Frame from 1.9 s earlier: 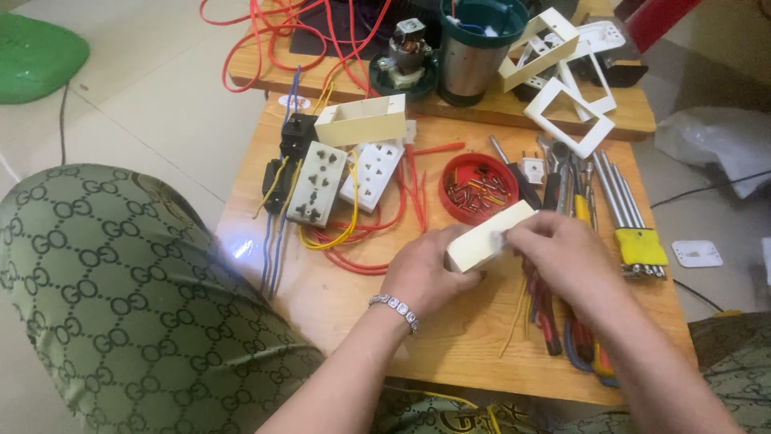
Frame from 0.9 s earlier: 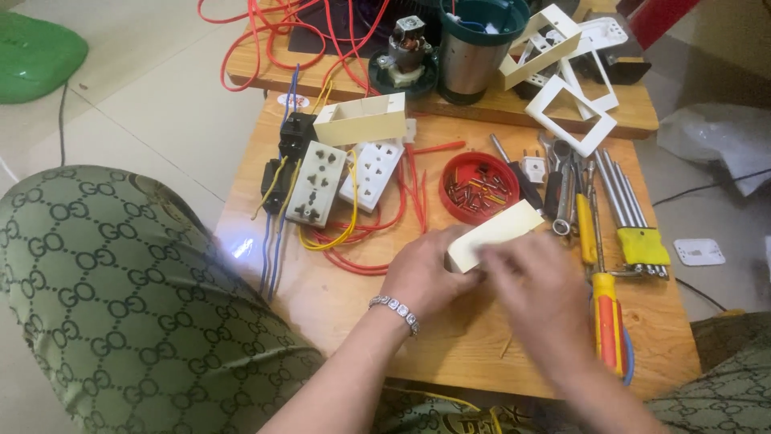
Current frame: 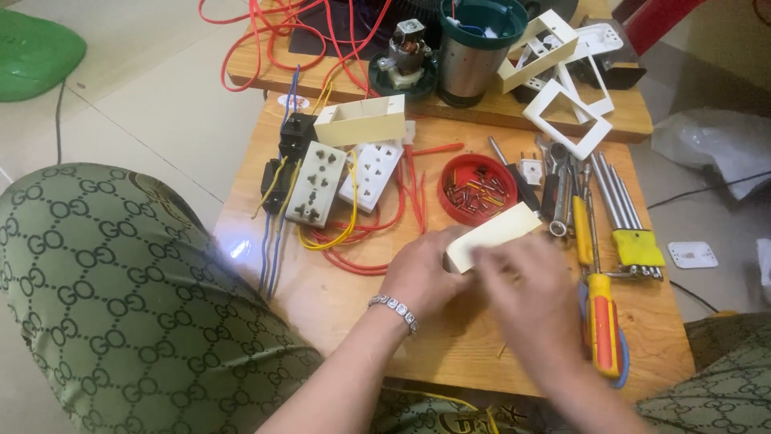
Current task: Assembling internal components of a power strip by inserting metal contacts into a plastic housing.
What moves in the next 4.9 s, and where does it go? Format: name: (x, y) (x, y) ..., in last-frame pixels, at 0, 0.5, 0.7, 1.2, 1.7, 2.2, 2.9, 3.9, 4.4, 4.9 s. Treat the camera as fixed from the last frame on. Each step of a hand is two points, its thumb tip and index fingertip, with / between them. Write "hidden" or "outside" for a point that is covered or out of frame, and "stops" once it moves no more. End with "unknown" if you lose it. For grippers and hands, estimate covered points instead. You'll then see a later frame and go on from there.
cream plastic socket housing box: (492, 237) (492, 238) (493, 238) (494, 235) (500, 228) (488, 238) (497, 234) (496, 232) (486, 236) (431, 211)
small whitish wiping wad: hidden hidden hidden hidden (445, 240) (480, 219) (533, 186) (524, 200) hidden hidden
left hand: (474, 269)/(468, 234) (473, 280)/(467, 236) (476, 273)/(471, 236) (459, 266)/(470, 235) (465, 264)/(461, 248) (480, 280)/(470, 240) (491, 275)/(486, 214) (480, 266)/(474, 213) (479, 266)/(483, 215) (416, 200)/(399, 176)
right hand: (479, 257)/(483, 262) (490, 253)/(493, 264) (482, 260)/(482, 257) (469, 266)/(467, 263) (453, 252)/(452, 248) (484, 241)/(483, 238) (540, 197)/(543, 192) (543, 208)/(543, 217) (509, 227)/(500, 211) (516, 246)/(508, 229)

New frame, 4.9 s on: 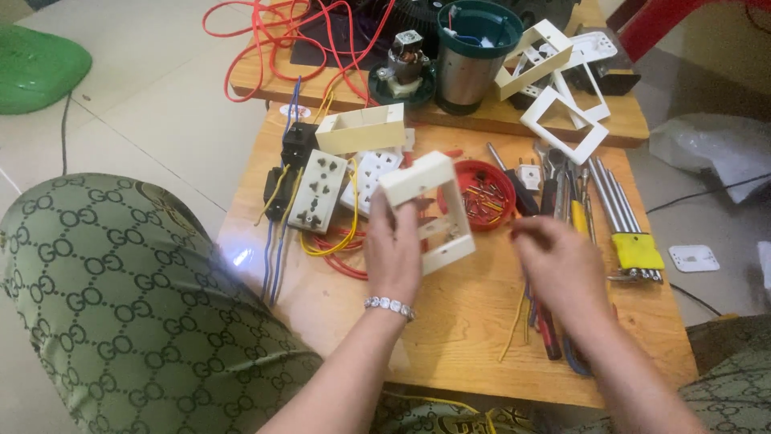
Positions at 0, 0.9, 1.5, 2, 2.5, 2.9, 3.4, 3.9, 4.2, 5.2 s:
cream plastic socket housing box: (431, 213) (499, 218) (498, 225) (500, 226) (500, 222) (499, 224) (498, 222) (499, 227) (503, 227) (506, 227)
left hand: (416, 203)/(399, 180) (498, 246)/(474, 202) (495, 260)/(482, 216) (493, 262)/(480, 215) (493, 260)/(475, 215) (497, 262)/(472, 216) (494, 258)/(481, 215) (492, 260)/(479, 216) (493, 263)/(482, 217) (505, 262)/(486, 218)
right hand: (515, 248)/(507, 230) (563, 191)/(572, 181) (508, 208)/(512, 208) (518, 213)/(522, 224) (497, 229)/(498, 231) (497, 233)/(495, 227) (505, 227)/(506, 227) (525, 198)/(532, 204) (532, 193)/(540, 202) (528, 238)/(527, 229)

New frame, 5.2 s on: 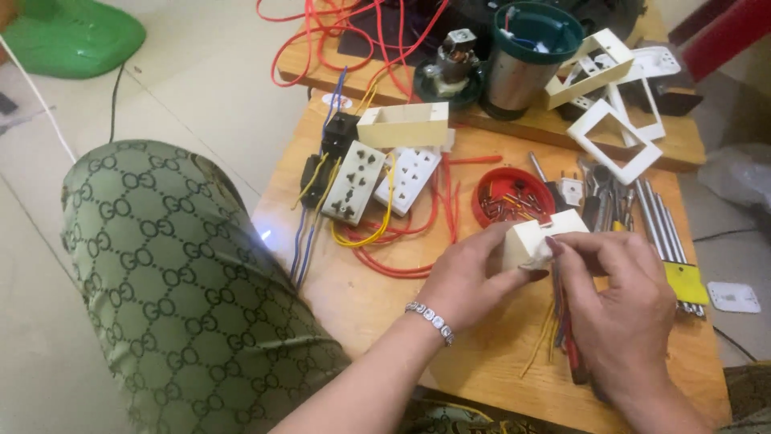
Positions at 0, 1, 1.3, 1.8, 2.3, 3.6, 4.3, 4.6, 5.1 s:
cream plastic socket housing box: (541, 240) (544, 240) (536, 244) (547, 247) (535, 259) (528, 258) (532, 256) (530, 258) (522, 256)
small whitish wiping wad: (540, 254) hidden hidden (616, 220) (549, 231) hidden (530, 259) (572, 238) hidden
left hand: (537, 276)/(520, 228) (535, 277)/(514, 227) (527, 281)/(516, 227) (528, 280)/(520, 228) (548, 294)/(535, 223) (519, 278)/(508, 237) (512, 273)/(498, 233) stops
right hand: (564, 253)/(563, 244) (540, 251)/(547, 253) (556, 233)/(563, 247) (638, 216)/(643, 211) (556, 229)/(553, 217) (581, 248)/(579, 246) (540, 274)/(538, 268) (578, 248)/(579, 243) (554, 246)/(553, 240)

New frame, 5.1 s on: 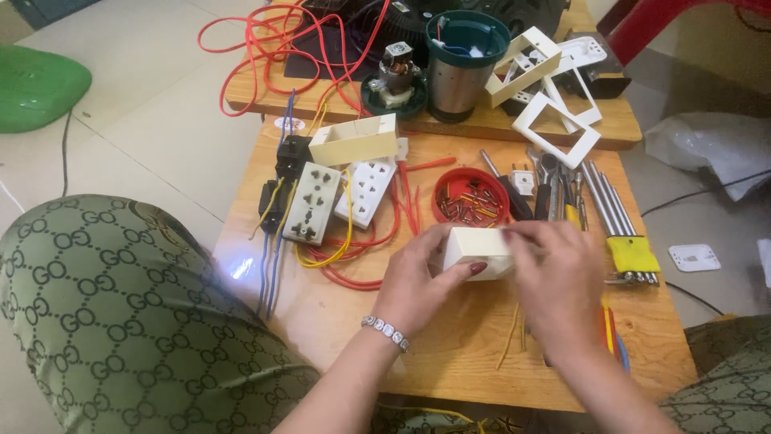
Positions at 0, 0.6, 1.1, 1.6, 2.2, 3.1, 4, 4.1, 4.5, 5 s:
small whitish wiping wad: hidden hidden hidden hidden (508, 220) (517, 235) (525, 274) (525, 267) (524, 239) (532, 234)
left hand: (479, 269)/(458, 233) (455, 264)/(447, 225) (468, 261)/(450, 227) (472, 261)/(449, 207) (464, 268)/(446, 221) (462, 266)/(435, 222) (459, 262)/(425, 220) (458, 263)/(430, 219) (459, 261)/(425, 218) (460, 267)/(442, 222)
right hand: (510, 238)/(509, 232) (461, 259)/(456, 248) (472, 245)/(467, 233) (469, 235)/(463, 223) (517, 230)/(513, 224) (525, 229)/(522, 219) (527, 266)/(530, 269) (528, 252)/(529, 250) (528, 239)/(529, 236) (542, 230)/(541, 222)

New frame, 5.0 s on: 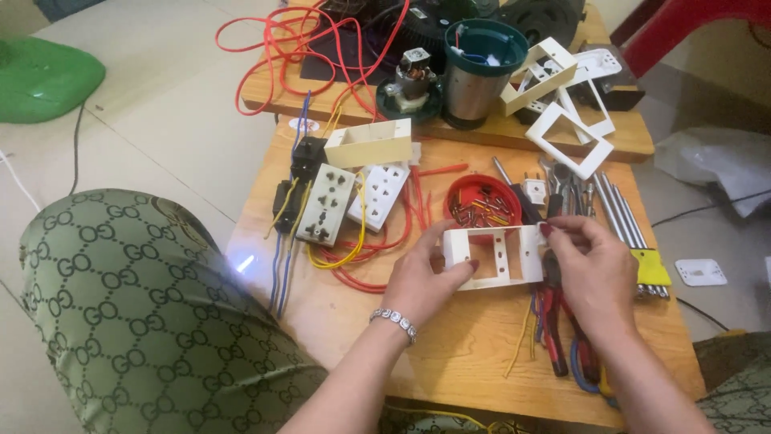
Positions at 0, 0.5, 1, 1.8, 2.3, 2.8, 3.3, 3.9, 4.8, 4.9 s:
cream plastic socket housing box: (493, 256) (499, 256) (487, 262) (465, 261) (467, 259) (481, 254) (484, 254) (485, 258) (468, 259) (467, 260)
small whitish wiping wad: (541, 239) (538, 258) hidden hidden hidden hidden hidden (459, 274) (448, 237) (444, 234)
left hand: (469, 270)/(451, 224) (482, 300)/(460, 216) (460, 302)/(434, 241) stops
right hand: (551, 235)/(550, 227) (550, 273)/(548, 259) (534, 239)/(540, 240) (450, 244)/(444, 238) (448, 247)/(449, 241) (454, 261)/(453, 256) (461, 278)/(460, 275) (464, 284)/(467, 281) (459, 248)/(455, 242) (455, 243)/(449, 236)

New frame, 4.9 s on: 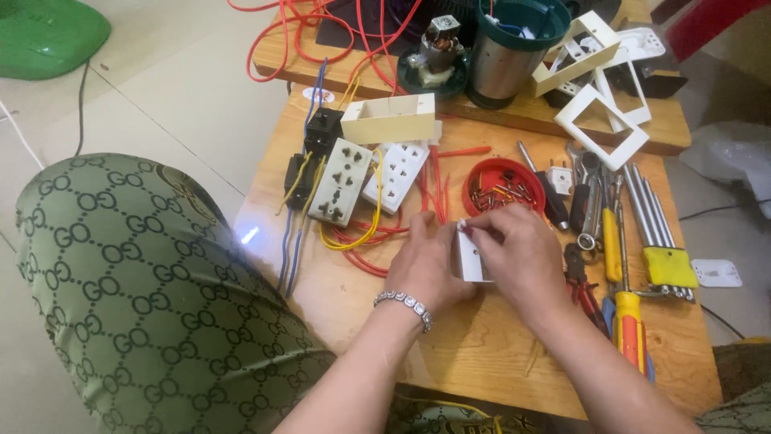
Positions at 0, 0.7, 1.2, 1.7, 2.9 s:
cream plastic socket housing box: (485, 253) (506, 251) (505, 250) (491, 248) (499, 246)
small whitish wiping wad: (463, 224) (527, 275) (530, 276) hidden hidden
right hand: (473, 234)/(468, 226) (544, 290)/(539, 281) (543, 285)/(536, 276) (488, 249)/(484, 246) (511, 231)/(514, 231)

